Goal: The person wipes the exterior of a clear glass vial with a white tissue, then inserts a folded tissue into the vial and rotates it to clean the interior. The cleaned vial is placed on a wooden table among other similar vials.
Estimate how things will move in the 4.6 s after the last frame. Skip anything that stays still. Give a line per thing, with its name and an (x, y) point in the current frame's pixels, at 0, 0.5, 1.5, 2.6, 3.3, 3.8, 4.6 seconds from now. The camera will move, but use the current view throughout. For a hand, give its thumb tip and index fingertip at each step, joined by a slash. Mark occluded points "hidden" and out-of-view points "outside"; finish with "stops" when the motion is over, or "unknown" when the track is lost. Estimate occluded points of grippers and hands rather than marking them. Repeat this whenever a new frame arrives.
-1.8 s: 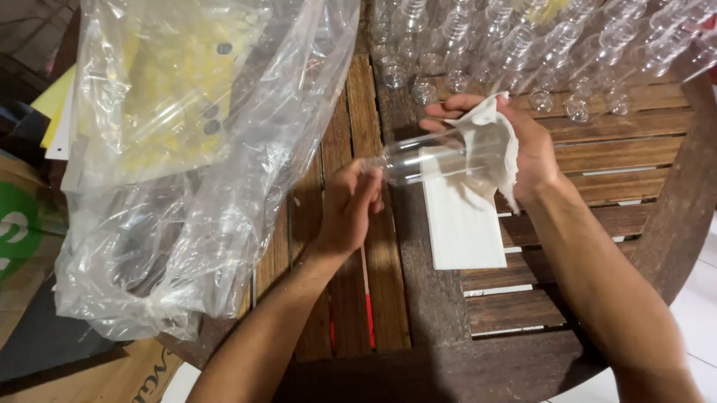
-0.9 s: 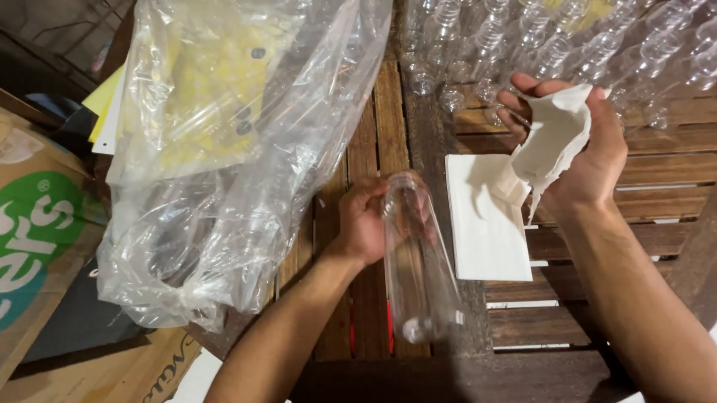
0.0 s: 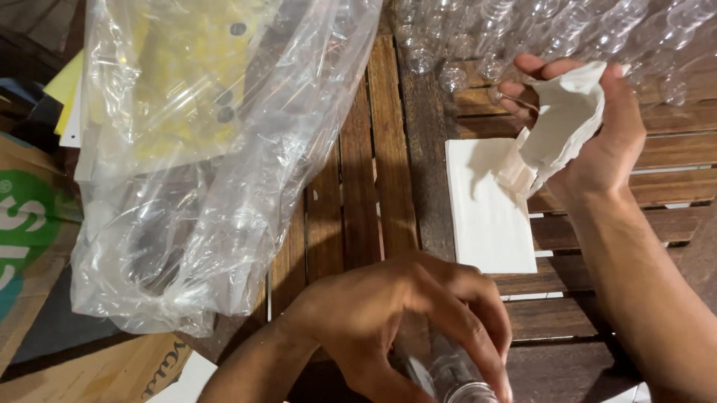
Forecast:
clear cylindrical vial: (450, 375) (433, 370) (459, 194) (416, 161) (404, 165) (411, 172) (415, 153)
crumpled white tissue: (563, 121) (558, 121) (470, 213) (453, 172) (496, 151) (481, 152) (410, 188)
left hand: outside/(499, 387) outside/(495, 395) (381, 147)/(403, 172) (438, 194)/(421, 143) (387, 154)/(409, 152) (399, 160)/(423, 150) (402, 154)/(426, 150)
right hand: (616, 69)/(546, 78) (609, 71)/(540, 79) (441, 215)/(421, 200) (428, 184)/(423, 142) (515, 107)/(476, 102) (506, 111)/(482, 105) (418, 203)/(409, 202)

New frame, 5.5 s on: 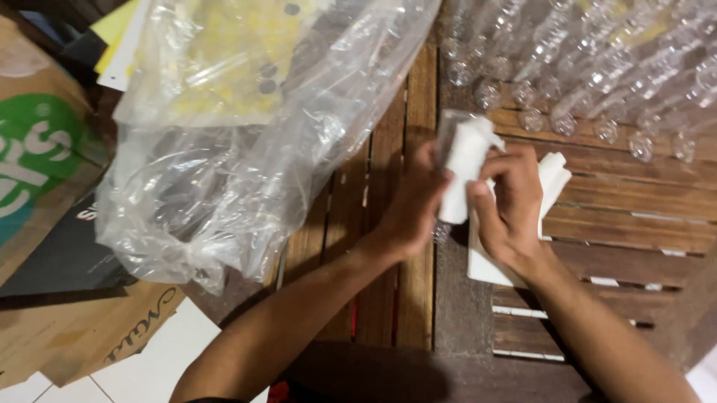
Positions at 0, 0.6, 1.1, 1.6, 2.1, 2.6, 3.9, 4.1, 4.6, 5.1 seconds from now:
clear cylindrical vial: (455, 168) (493, 176) (490, 183) (489, 174) (430, 127) (419, 126) (464, 165) (466, 176) (474, 200) (491, 202)
crumpled white tissue: (467, 166) (506, 175) (505, 172) (504, 161) (476, 173) (473, 172) (534, 151) (497, 163) (500, 161) (522, 162)
left hand: (471, 164)/(467, 134) (493, 206)/(479, 146) (504, 213)/(482, 150) (505, 201)/(492, 158) (449, 143)/(418, 110) (440, 140)/(408, 118) (450, 158)/(459, 145) (456, 169)/(468, 156) (473, 179)/(484, 162) (467, 185)/(486, 173)
right hand: (481, 183)/(482, 179) (523, 174)/(516, 136) (496, 170)/(473, 135) (494, 152)/(458, 139) (465, 173)/(461, 192) (470, 158)/(453, 195) (578, 139)/(525, 115) (559, 156)/(515, 100) (506, 158)/(498, 109) (541, 136)/(506, 125)

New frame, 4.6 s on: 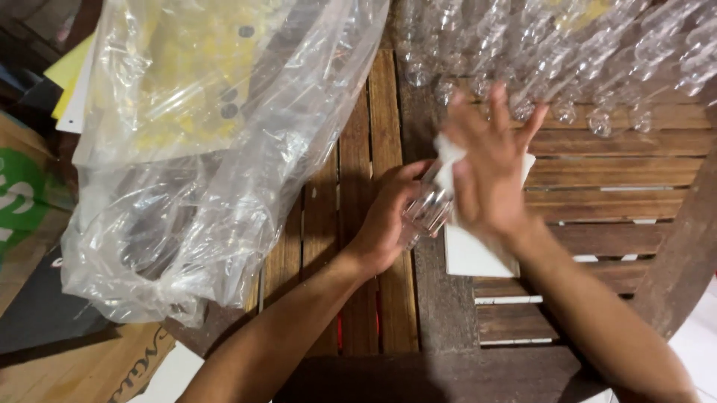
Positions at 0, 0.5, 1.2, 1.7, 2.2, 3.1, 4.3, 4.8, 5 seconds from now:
clear cylindrical vial: (434, 199) (448, 199) (429, 206) (440, 181) (458, 174) (402, 146) (402, 161) (394, 156) (383, 166)
crumpled white tissue: (448, 159) (471, 157) (471, 175) (458, 167) (468, 154) (467, 156) (463, 169) (446, 166) (433, 175)
left hand: (427, 180)/(440, 160) (421, 187)/(442, 171) (413, 187)/(428, 185) (427, 182)/(426, 171) (454, 202)/(442, 163) (403, 166)/(389, 145) (417, 174)/(400, 152) (454, 200)/(422, 157) (451, 198)/(423, 160)
right hand: (452, 156)/(439, 109) (483, 130)/(450, 123) (486, 143)/(441, 128) (495, 152)/(432, 134) (476, 148)/(443, 120) (477, 154)/(445, 128) (487, 160)/(472, 152) (460, 140)/(443, 168) (444, 154)/(429, 176)

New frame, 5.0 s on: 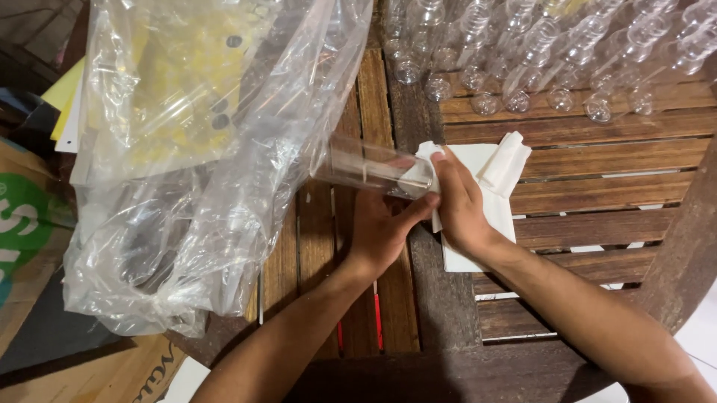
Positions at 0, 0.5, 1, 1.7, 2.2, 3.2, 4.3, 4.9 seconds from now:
clear cylindrical vial: (372, 168) (365, 158) (353, 147) (415, 134) (452, 166) (461, 155) (441, 132) (451, 137)
crumpled white tissue: (423, 174) (436, 169) (460, 154) (443, 148) (460, 116) (456, 140) (442, 129) (438, 164)
left hand: (440, 197)/(413, 160) (434, 191)/(419, 162) (385, 165)/(384, 150) (433, 195)/(429, 180) (450, 217)/(452, 214) (443, 218)/(454, 205) (409, 175)/(417, 183) (424, 192)/(437, 212)
right hand: (433, 152)/(420, 175) (430, 174)/(410, 172) (480, 127)/(442, 143) (460, 163)/(441, 115) (476, 157)/(433, 126) (514, 101)/(437, 98) (460, 156)/(427, 153) (444, 175)/(406, 165)

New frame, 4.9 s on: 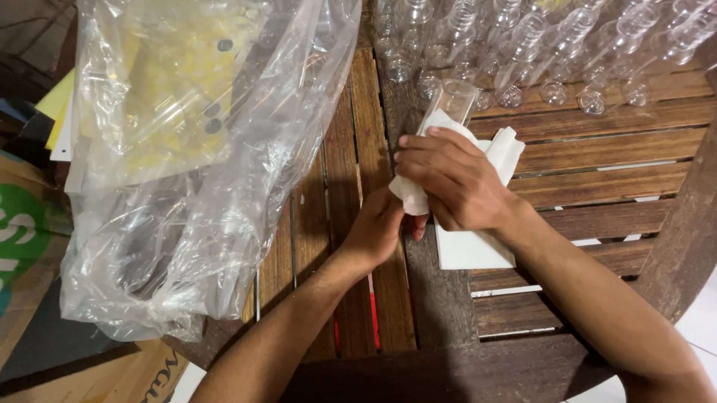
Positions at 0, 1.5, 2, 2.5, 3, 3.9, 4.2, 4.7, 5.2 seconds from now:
clear cylindrical vial: (439, 134) (469, 163) (443, 169) (424, 157) (392, 172) (440, 145) (402, 114) (363, 122) (347, 167)
crumpled white tissue: (426, 162) (491, 117) (484, 120) (473, 114) (406, 175) (470, 119) (406, 159) (402, 171) (398, 183)
left hand: (415, 190)/(428, 210) (433, 218)/(442, 234) (398, 198)/(416, 223) (396, 187)/(383, 166) (386, 182)/(382, 160) (407, 189)/(418, 201) (409, 183)/(410, 205) (403, 176)/(387, 173) (400, 186)/(401, 156)
right hand: (433, 173)/(394, 164) (522, 112)/(468, 91) (504, 101)/(461, 100) (476, 116)/(450, 108) (416, 182)/(396, 151) (492, 119)/(476, 88) (402, 168)/(380, 147) (409, 179)/(379, 147) (401, 184)/(386, 143)

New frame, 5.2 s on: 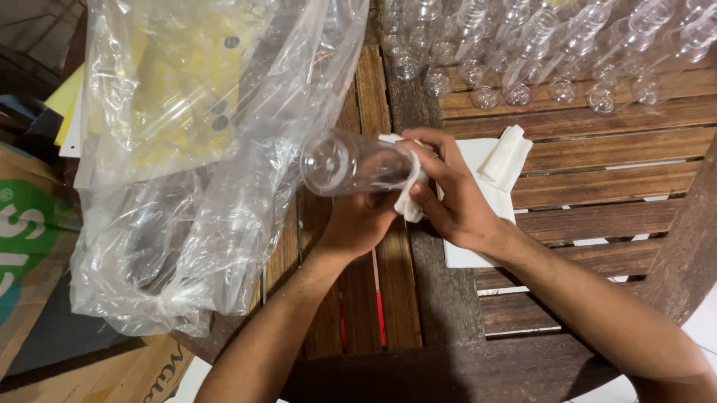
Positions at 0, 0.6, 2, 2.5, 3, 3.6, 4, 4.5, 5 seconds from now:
clear cylindrical vial: (356, 163) (349, 148) (378, 171) (380, 184) (357, 163) (348, 173) (336, 168) (334, 163) (328, 159)
crumpled white tissue: (408, 179) (414, 172) (434, 175) (440, 167) (439, 159) (419, 170) (430, 161) (460, 151) (416, 186)
left hand: (409, 183)/(410, 152) (399, 168)/(397, 145) (420, 175)/(424, 179) (448, 201)/(428, 170) (395, 172)/(389, 150) (407, 169)/(374, 139) (399, 166)/(370, 144) (402, 168)/(375, 147) (390, 163)/(359, 144)
right hand: (411, 180)/(396, 139) (414, 176)/(419, 140) (456, 167)/(439, 171) (458, 153)/(431, 162) (443, 140)/(427, 154) (433, 151)/(414, 148) (438, 147)/(428, 135) (470, 113)/(451, 116) (421, 180)/(401, 149)

